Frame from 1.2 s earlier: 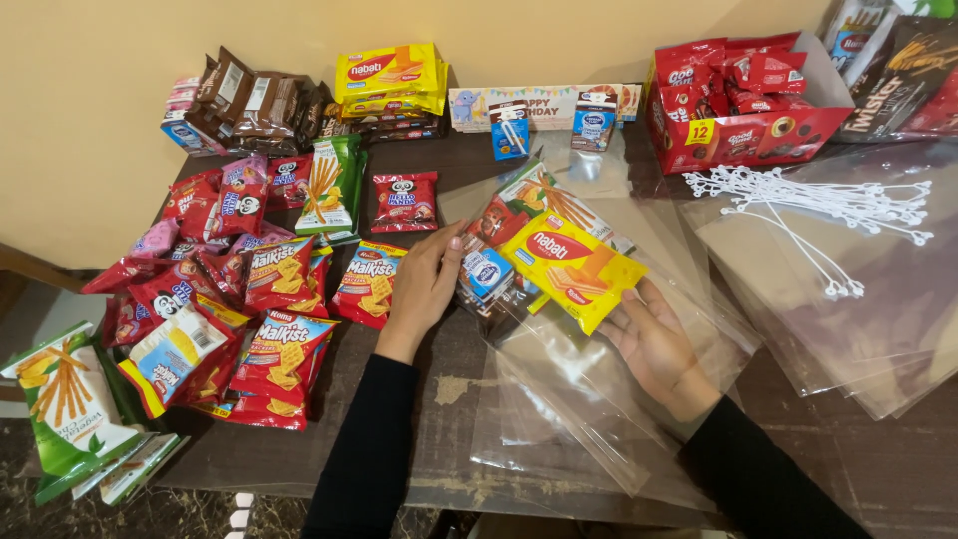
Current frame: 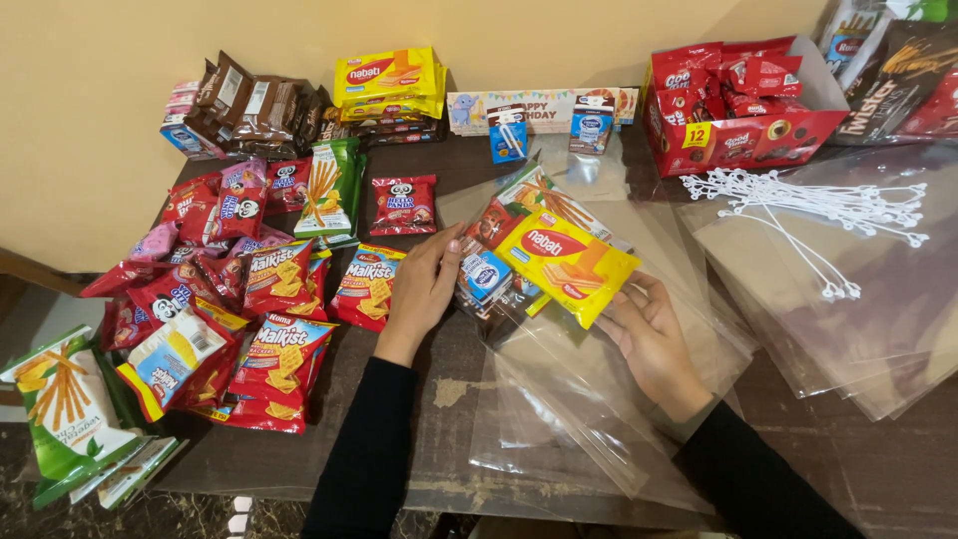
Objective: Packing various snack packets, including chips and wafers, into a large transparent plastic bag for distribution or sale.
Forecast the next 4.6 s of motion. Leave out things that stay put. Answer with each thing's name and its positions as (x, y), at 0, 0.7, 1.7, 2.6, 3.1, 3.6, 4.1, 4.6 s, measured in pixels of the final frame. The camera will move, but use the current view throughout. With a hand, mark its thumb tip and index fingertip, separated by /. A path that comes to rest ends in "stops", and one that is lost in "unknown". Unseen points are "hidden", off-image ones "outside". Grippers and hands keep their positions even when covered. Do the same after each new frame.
yellow Nabati wafer packet: (567, 265) (543, 248) (534, 237) stops
right hand: (618, 296)/(622, 271) (591, 305)/(608, 249) (583, 312)/(574, 268) (567, 330)/(556, 278) (567, 340)/(560, 281) (569, 345)/(556, 288) (548, 344)/(524, 302) (555, 334)/(539, 298)

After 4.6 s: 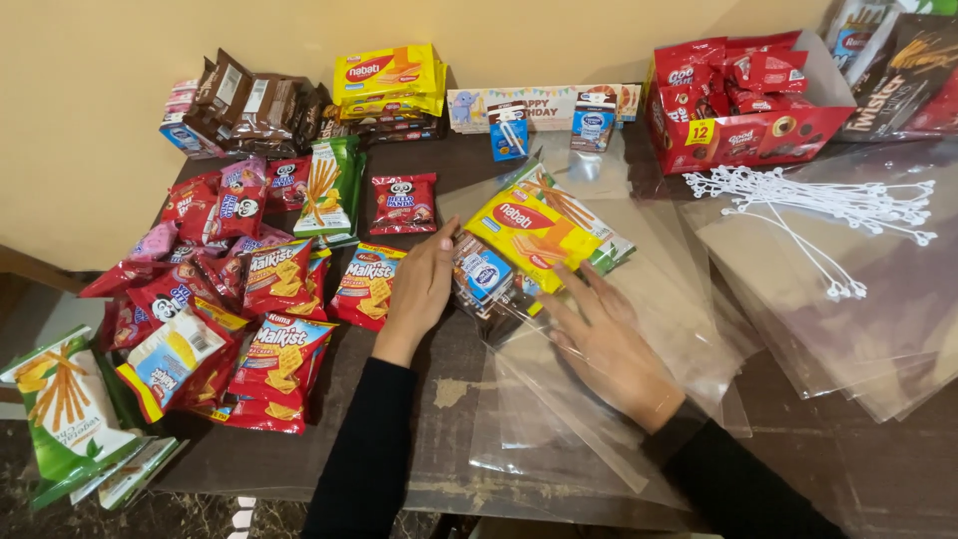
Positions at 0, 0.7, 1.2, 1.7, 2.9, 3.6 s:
yellow Nabati wafer packet: (533, 237) (552, 240) (568, 259) (573, 272) (522, 236) (529, 240)
right hand: (555, 334)/(539, 297) (581, 317)/(569, 273) (597, 319)/(575, 284) (598, 333)/(579, 301) (539, 308)/(522, 266) (544, 315)/(541, 265)

